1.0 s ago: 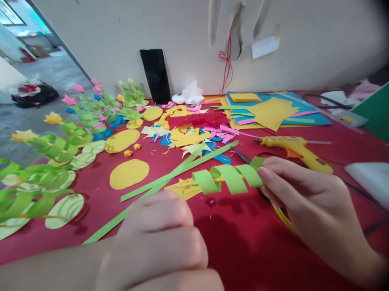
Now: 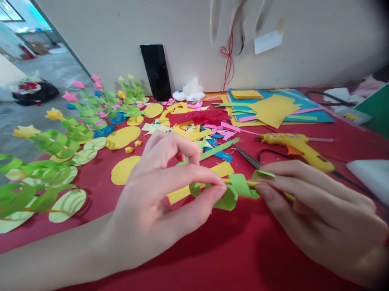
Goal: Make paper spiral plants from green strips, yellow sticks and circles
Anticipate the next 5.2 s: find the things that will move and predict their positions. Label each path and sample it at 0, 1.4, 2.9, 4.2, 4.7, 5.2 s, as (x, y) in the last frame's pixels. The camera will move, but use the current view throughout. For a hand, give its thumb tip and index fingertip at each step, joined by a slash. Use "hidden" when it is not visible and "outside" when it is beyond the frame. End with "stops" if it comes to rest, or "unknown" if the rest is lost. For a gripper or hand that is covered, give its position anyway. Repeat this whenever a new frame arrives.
green paper spiral on yellow stick with star: (231, 189) (227, 201) (246, 182) (231, 206) (229, 210) (227, 208)
left hand: (212, 182)/(219, 188) (213, 197)/(206, 204) (238, 252)/(236, 262) unknown
right hand: (264, 186)/(263, 191) (248, 205)/(251, 214) (296, 185)/(288, 192) (296, 198)/(278, 205) (289, 191)/(274, 205) (296, 194)/(279, 207)

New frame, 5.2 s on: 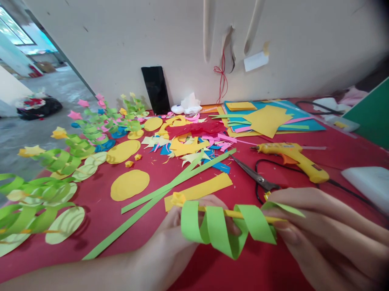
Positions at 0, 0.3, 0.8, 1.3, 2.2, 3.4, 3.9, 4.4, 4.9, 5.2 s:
green paper spiral on yellow stick with star: (224, 226) (222, 226) (232, 214) (242, 193) (243, 184) (238, 158) (224, 164) (216, 185) (211, 195) (204, 208)
left hand: (219, 221)/(228, 214) (222, 229)/(230, 229) (224, 218)/(234, 211) (219, 219)/(222, 221) (240, 256)/(253, 269) (209, 177)/(207, 196) (212, 185)/(211, 172) (246, 258)/(245, 252) (239, 224)/(259, 237) (227, 237)/(244, 238)
right hand: (286, 211)/(272, 223) (284, 210)/(270, 221) (283, 203)/(272, 211) (294, 182)/(281, 193) (293, 182)/(294, 191) (272, 153)/(272, 172) (261, 159)/(248, 161) (255, 183)/(243, 180) (247, 197)/(236, 197) (239, 206)/(228, 206)

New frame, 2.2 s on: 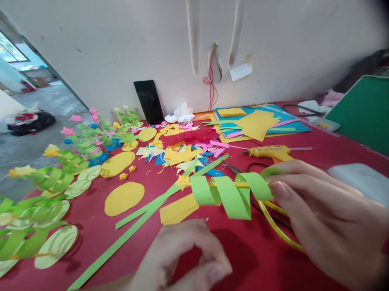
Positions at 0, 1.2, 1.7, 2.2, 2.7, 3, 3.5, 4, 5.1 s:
green paper spiral on yellow stick with star: (230, 192) (226, 166) (215, 172) (205, 194) (202, 205) (196, 218) (195, 219) (190, 228) (204, 180)
left hand: (227, 264)/(239, 277) (201, 186)/(200, 205) (204, 194)/(204, 180) (238, 266)/(238, 260) (227, 232)/(248, 243) (219, 245)/(237, 245) (204, 224)/(219, 260) (207, 233)/(208, 264) (188, 192)/(185, 199)
right hand: (272, 187)/(272, 196) (255, 160)/(257, 177) (246, 167)/(236, 168) (241, 191)/(231, 187) (235, 204)/(225, 205) (229, 213)/(219, 214) (226, 217)/(222, 221) (219, 224)/(217, 235) (249, 194)/(241, 187)

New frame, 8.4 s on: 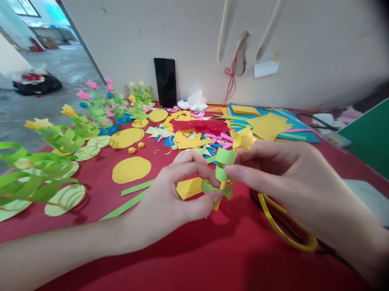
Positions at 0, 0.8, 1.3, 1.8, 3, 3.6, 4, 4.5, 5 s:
green paper spiral on yellow stick with star: (224, 170) (230, 157) (234, 150) (237, 146) (224, 155) (226, 153) (227, 153) (251, 185) (243, 187)
yellow paper circle: (131, 170) (131, 170) (131, 170) (131, 170) (143, 167) (142, 164) (148, 171) (194, 156) (216, 154)
left hand: (219, 193)/(218, 190) (202, 165)/(214, 159) (205, 170)/(228, 172) (210, 175)/(216, 186) (148, 171)/(149, 172) (141, 179)/(151, 174) (151, 172)/(148, 174) (187, 148)/(183, 152) (182, 139)/(178, 129)
right hand: (227, 175)/(228, 172) (246, 146)/(241, 146) (247, 142)/(246, 145) (248, 139)/(243, 144) (229, 151)/(224, 150) (233, 147)/(228, 145) (236, 146)/(229, 144) (261, 177)/(262, 175) (250, 180)/(247, 179)

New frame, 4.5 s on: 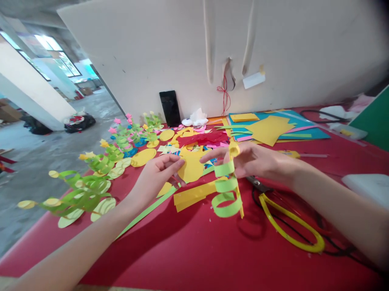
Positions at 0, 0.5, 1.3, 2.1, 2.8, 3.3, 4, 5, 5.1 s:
green paper spiral on yellow stick with star: (227, 184) (227, 187) (231, 178) (235, 186) (233, 196) (224, 158) (210, 175) (219, 184) (221, 188)
yellow paper circle: (190, 167) (200, 164) (204, 166) (220, 163) (202, 174) (221, 203) (224, 205) stops
left hand: (185, 161)/(184, 164) (180, 155)/(178, 147) (192, 175)/(200, 170) (180, 212)/(193, 204) (191, 184)/(202, 178) (210, 237)/(218, 232) (211, 168)/(209, 165) (217, 180)/(211, 180) (219, 183)/(213, 183)
right hand: (234, 177)/(235, 176) (230, 181)/(230, 181) (237, 172)/(233, 172) (232, 183)/(234, 185) (236, 187)/(231, 187) (231, 152)/(231, 151) (214, 174)/(213, 172) (247, 206)/(238, 208) (245, 225)/(234, 215)

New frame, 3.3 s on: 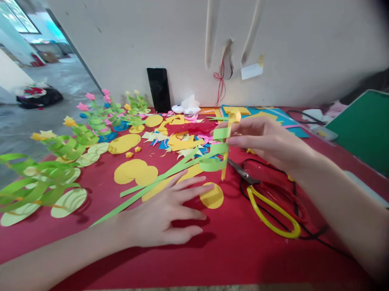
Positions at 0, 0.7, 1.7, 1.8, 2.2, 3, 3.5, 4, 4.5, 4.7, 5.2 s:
green paper spiral on yellow stick with star: (220, 148) (203, 166) (212, 176) (214, 180) (212, 184) (214, 182) (215, 183) (208, 180) (206, 181) stops
yellow hot glue gun: (283, 154) (283, 154) (283, 154) (283, 154) (283, 154) (276, 156) (279, 151) (272, 173) (249, 186) (247, 187) (245, 188)
left hand: (197, 230)/(205, 225) (205, 158)/(202, 155) (210, 172)/(203, 172) (212, 175)/(205, 175) (208, 180)/(203, 180) (210, 181)/(206, 180) (209, 180)/(206, 182) (204, 173)/(199, 175) (206, 175)/(200, 175) (207, 177)/(201, 176) (208, 179)/(204, 175)
right hand: (228, 141)/(229, 141) (207, 165)/(207, 163) (238, 199)/(228, 200) (233, 216)/(222, 207) (227, 221)/(215, 211) (281, 170)/(288, 165) (285, 160)/(288, 158) (264, 201)/(278, 171) (257, 208)/(261, 187) stops

